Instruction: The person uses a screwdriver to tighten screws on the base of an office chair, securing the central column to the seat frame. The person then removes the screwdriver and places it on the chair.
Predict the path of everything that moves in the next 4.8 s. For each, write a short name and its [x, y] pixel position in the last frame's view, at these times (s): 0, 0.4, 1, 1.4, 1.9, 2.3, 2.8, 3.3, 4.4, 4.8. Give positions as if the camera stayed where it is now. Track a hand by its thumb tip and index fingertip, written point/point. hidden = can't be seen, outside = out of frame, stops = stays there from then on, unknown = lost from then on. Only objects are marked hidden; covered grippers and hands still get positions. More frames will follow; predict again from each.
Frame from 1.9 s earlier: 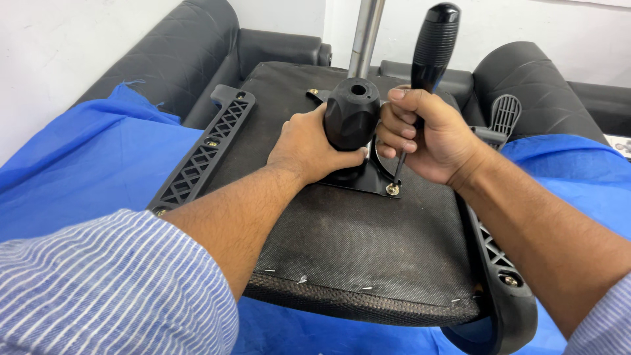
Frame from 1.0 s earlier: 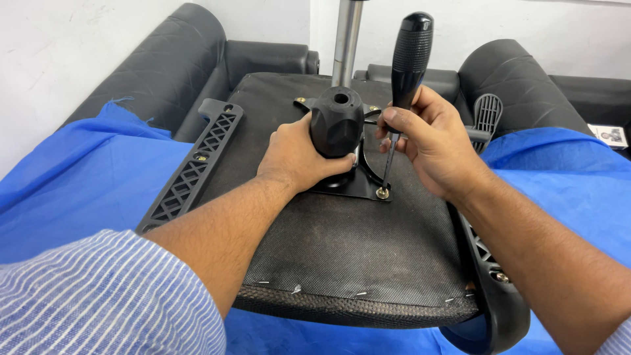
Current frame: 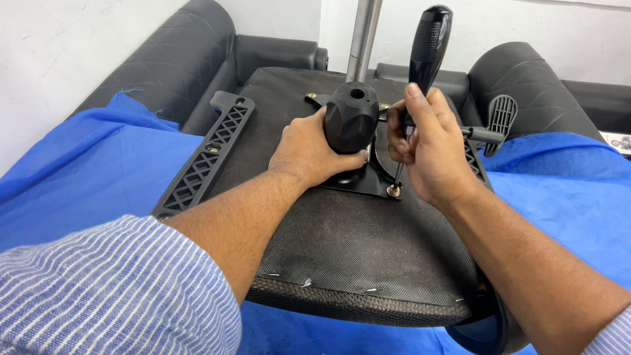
black-handled screwdriver: [419, 84] [421, 84] [433, 86] [424, 85] [414, 85] [414, 88] [419, 86] [408, 86] [410, 88] [404, 89]
right hand: [415, 88]/[408, 109] [431, 86]/[400, 101] [402, 98]/[426, 128] [401, 98]/[409, 123] [411, 103]/[395, 120] [424, 111]/[396, 123] [429, 105]/[400, 112] [423, 97]/[394, 113] [419, 109]/[388, 115] [422, 96]/[390, 121]

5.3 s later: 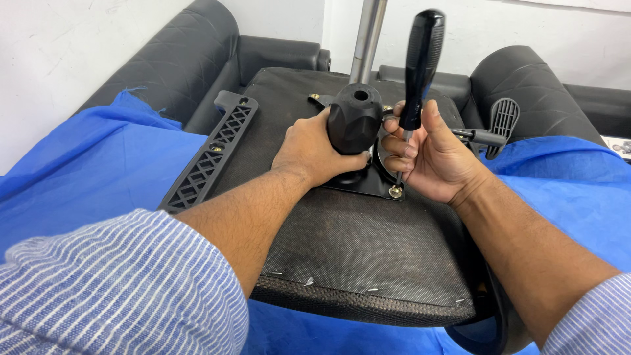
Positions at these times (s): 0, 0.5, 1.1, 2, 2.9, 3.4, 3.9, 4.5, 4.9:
right hand: [436, 101]/[402, 113] [433, 97]/[393, 116] [430, 104]/[390, 116] [425, 97]/[398, 114] [417, 115]/[401, 117] [392, 95]/[387, 116] [382, 106]/[387, 116] [395, 99]/[393, 110] [401, 101]/[402, 101]

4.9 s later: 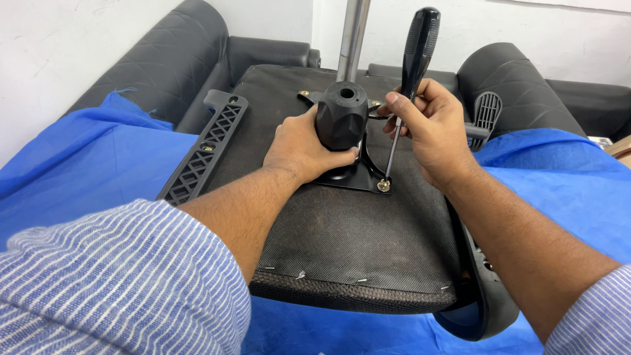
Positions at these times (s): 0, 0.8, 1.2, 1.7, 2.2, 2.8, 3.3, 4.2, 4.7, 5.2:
black-handled screwdriver: [409, 83] [412, 84] [412, 84] [405, 81] [399, 80] [390, 82] [389, 82] [390, 82] [391, 82] [399, 82]
right hand: [390, 95]/[392, 96] [398, 100]/[394, 98] [400, 100]/[394, 98] [401, 73]/[387, 104] [384, 84]/[392, 97] [371, 92]/[381, 90] [373, 92]/[381, 92] [373, 91]/[381, 90] [375, 93]/[381, 90] [383, 96]/[386, 91]

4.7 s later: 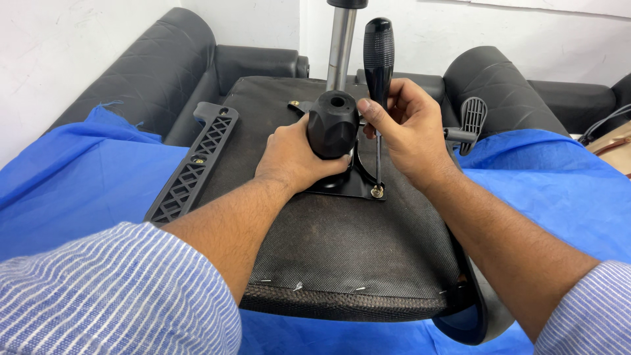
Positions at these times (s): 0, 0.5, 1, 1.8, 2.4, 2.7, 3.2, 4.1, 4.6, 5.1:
black-handled screwdriver: [379, 91] [386, 91] [386, 91] [389, 92] [391, 92] [389, 92] [391, 91] [386, 92] [387, 92] [393, 91]
right hand: [363, 102]/[369, 99] [371, 104]/[374, 100] [371, 106]/[374, 100] [372, 106]/[378, 101] [372, 106]/[377, 102] [371, 106]/[377, 102] [373, 106]/[379, 101] [372, 110]/[371, 103] [374, 111]/[375, 103] [378, 111]/[379, 101]

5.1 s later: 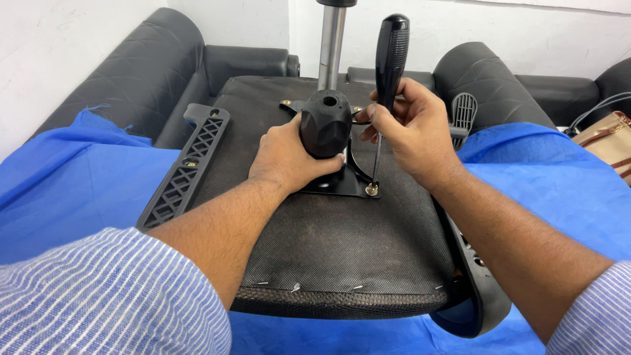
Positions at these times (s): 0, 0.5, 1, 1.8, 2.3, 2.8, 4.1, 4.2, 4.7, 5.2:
black-handled screwdriver: [386, 88] [389, 88] [391, 89] [389, 88] [394, 85] [395, 82] [407, 88] [402, 87] [387, 86] [387, 85]
right hand: [372, 108]/[373, 99] [376, 110]/[374, 100] [378, 110]/[374, 103] [378, 114]/[371, 101] [376, 110]/[373, 101] [374, 87]/[374, 99] [388, 99]/[395, 97] [389, 98]/[392, 102] [382, 105]/[370, 93] [381, 99]/[380, 103]

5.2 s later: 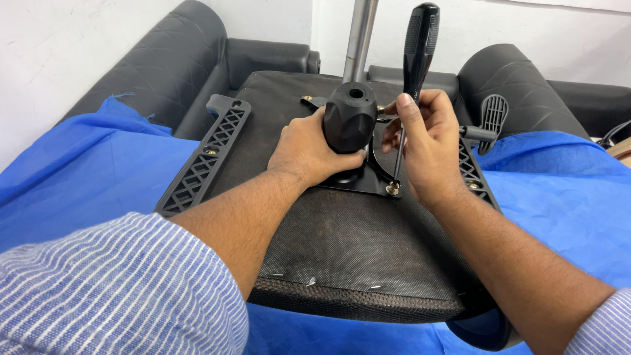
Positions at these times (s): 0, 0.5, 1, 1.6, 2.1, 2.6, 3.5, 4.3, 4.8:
right hand: [405, 96]/[404, 100] [397, 101]/[391, 102] [404, 98]/[397, 102] [411, 94]/[409, 107] [407, 95]/[407, 101] [414, 96]/[397, 103] [414, 95]/[400, 103] [422, 95]/[408, 101] [427, 95]/[401, 101]

